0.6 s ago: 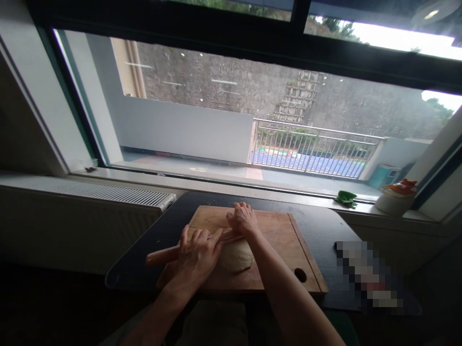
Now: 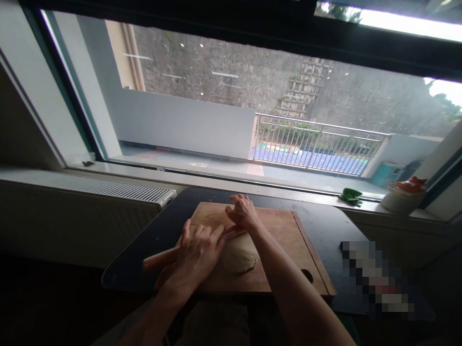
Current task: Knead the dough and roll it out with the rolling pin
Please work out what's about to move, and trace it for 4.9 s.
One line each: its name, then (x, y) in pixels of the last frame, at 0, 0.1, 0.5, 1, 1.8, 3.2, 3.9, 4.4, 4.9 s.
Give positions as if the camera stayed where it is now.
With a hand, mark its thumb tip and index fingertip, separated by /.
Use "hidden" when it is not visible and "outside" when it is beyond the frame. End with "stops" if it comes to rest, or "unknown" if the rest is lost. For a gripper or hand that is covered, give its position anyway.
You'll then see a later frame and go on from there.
wooden rolling pin: (199, 245) (198, 244) (201, 249) (199, 246) (209, 249) (216, 237) (218, 233) (216, 240) (214, 239)
left hand: (224, 237)/(225, 226) (225, 235)/(225, 226) (228, 241)/(229, 228) (227, 236)/(227, 226) (225, 245)/(228, 238) (230, 223)/(228, 227) (233, 220)/(231, 221) (233, 229)/(232, 227) (236, 225)/(235, 220)
right hand: (228, 207)/(230, 199) (227, 205)/(228, 198) (233, 215)/(234, 205) (231, 212)/(232, 206) (244, 230)/(243, 233) (243, 228)/(242, 227) (243, 224)/(243, 225) (244, 236)/(242, 231) (248, 222)/(246, 218)

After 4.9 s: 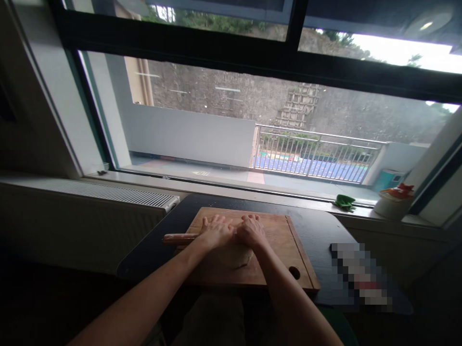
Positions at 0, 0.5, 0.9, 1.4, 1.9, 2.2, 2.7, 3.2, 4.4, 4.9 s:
wooden rolling pin: (212, 239) (217, 232) (217, 236) (214, 240) (216, 233) (216, 235) (216, 238) (217, 231) stops
left hand: (232, 226)/(232, 223) (229, 218)/(227, 213) (228, 226)/(227, 220) (229, 230)/(227, 227) (229, 216)/(226, 214) (228, 220)/(227, 216) (228, 223)/(227, 220) (230, 213)/(228, 213) (230, 212)/(227, 213) (230, 217)/(227, 218)
right hand: (243, 224)/(242, 221) (244, 222)/(244, 218) (237, 233)/(243, 220) (238, 235)/(242, 223) (247, 221)/(244, 216) (246, 225)/(245, 220) (244, 227)/(243, 223) (246, 215)/(244, 212) (245, 215)/(245, 214) (244, 220)/(245, 218)

